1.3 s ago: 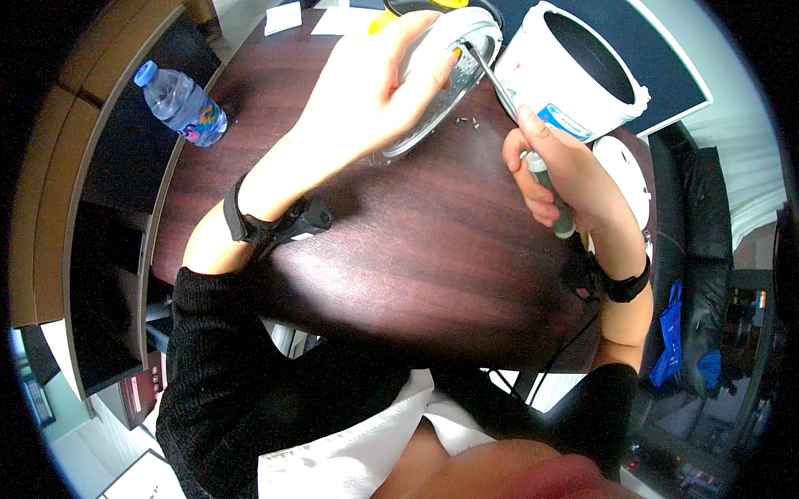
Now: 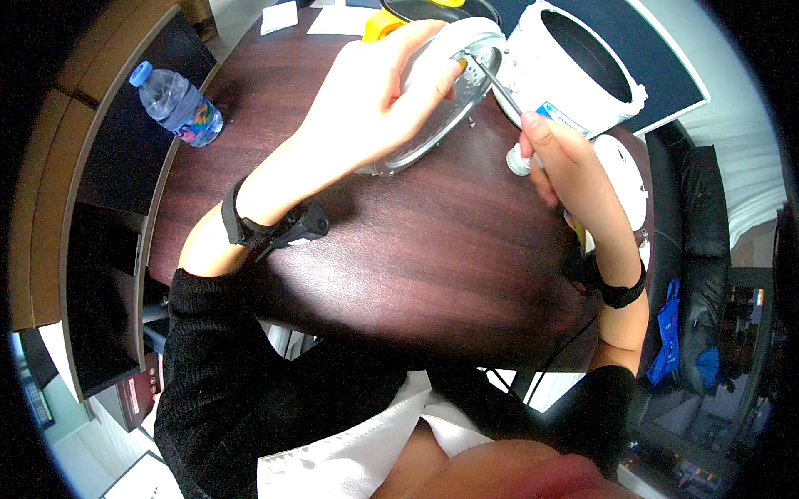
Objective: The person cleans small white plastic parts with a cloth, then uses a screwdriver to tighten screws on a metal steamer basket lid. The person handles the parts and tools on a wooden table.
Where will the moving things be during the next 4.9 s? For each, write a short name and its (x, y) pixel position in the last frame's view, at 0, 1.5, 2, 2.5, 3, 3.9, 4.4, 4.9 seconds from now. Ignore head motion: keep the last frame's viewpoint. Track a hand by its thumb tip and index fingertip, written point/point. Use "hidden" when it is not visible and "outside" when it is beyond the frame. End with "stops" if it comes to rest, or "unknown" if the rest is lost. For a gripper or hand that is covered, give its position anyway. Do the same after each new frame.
round dimpled metal steamer lid: (431, 95) (429, 104) (435, 97) (430, 114) stops
gray and white screwdriver: (518, 115) (520, 156) (510, 172) (570, 120) (525, 181) (504, 183) stops
left hand: (457, 71)/(452, 38) (456, 68)/(452, 49) (458, 68)/(459, 51) (472, 88)/(476, 56) (462, 77)/(458, 50) stops
right hand: (522, 118)/(532, 160) (516, 121)/(508, 177) (508, 125)/(492, 196) (552, 129)/(596, 139) (528, 140)/(508, 211) (507, 140)/(488, 207) stops

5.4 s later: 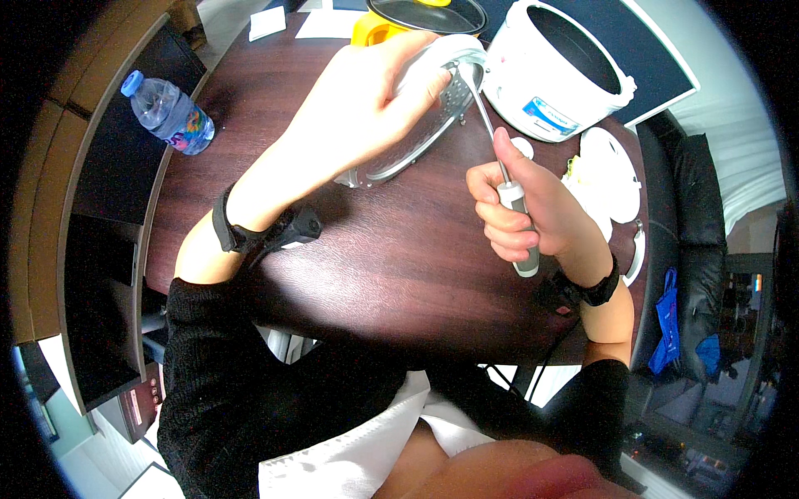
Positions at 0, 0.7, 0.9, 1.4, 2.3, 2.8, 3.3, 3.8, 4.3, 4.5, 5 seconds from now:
round dimpled metal steamer lid: (415, 111) (433, 84) (415, 113) (419, 100) (427, 73) (411, 109) (419, 110) (414, 113) (412, 114) (411, 114) (364, 84)
gray and white screwdriver: (504, 175) (509, 116) (535, 114) (509, 170) (494, 144) (541, 102) (513, 106) (482, 91) (476, 81) (470, 81) (504, 124)
left hand: (445, 77)/(442, 47) (445, 82)/(445, 40) (449, 79)/(449, 48) (441, 68)/(435, 41) (441, 72)/(436, 35) (440, 78)/(435, 46) (445, 86)/(439, 51) (445, 90)/(436, 52) (444, 88)/(432, 51) (452, 89)/(442, 47) outside
right hand: (500, 128)/(494, 200) (501, 124)/(518, 158) (520, 116)/(564, 144) (508, 124)/(502, 201) (480, 119)/(486, 183) (527, 107)/(568, 114) (477, 94)/(461, 115) (459, 83)/(468, 72) (459, 84)/(466, 67) (450, 85)/(459, 63) (489, 135)/(496, 134)

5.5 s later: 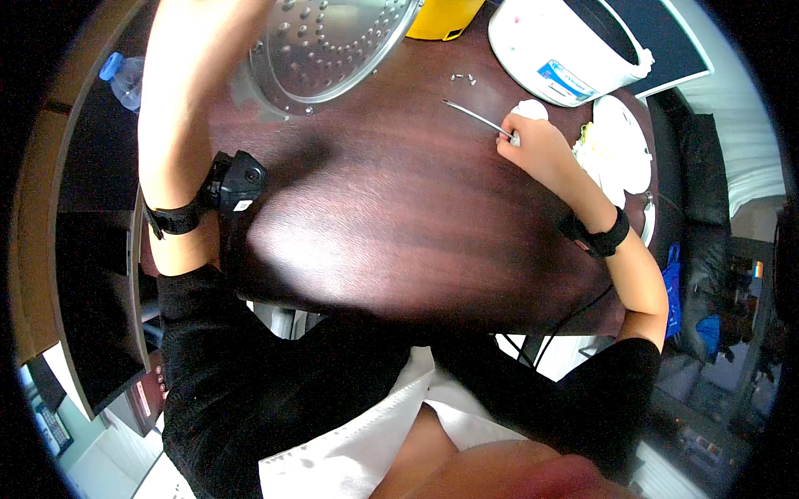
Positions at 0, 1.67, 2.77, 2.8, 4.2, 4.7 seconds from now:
round dimpled metal steamer lid: (331, 31) (461, 91) (317, 135) stops
gray and white screwdriver: (507, 135) (561, 149) (500, 220) stops
left hand: outside outside (253, 89)/(255, 85) (253, 88)/(255, 84) unknown
right hand: (502, 139)/(511, 137) (545, 162)/(539, 145) (574, 182)/(577, 175) (573, 180)/(576, 174) (526, 174)/(536, 164) (351, 108)/(356, 103)

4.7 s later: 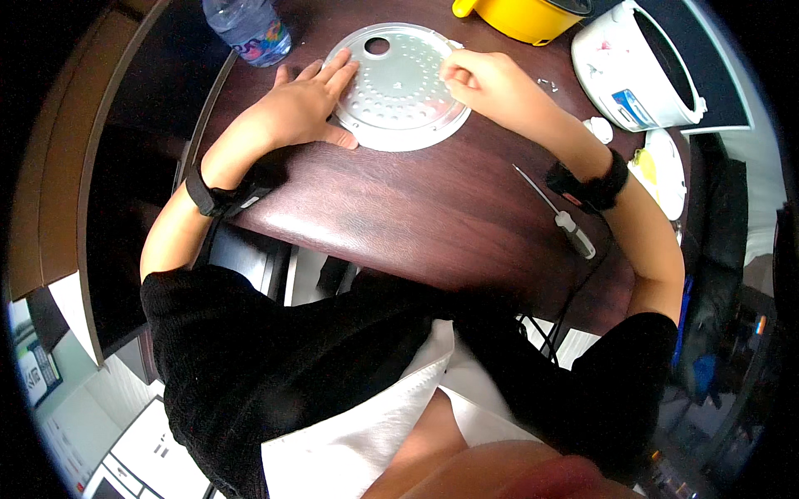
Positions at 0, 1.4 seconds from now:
white and yellow cloth: (647, 175) (640, 196)
white plastic cooker lid cover: (668, 171) (647, 157)
left hand: (345, 144)/(355, 61) (625, 184)/(631, 162)
right hand: (451, 85)/(456, 82) (667, 179)/(660, 188)

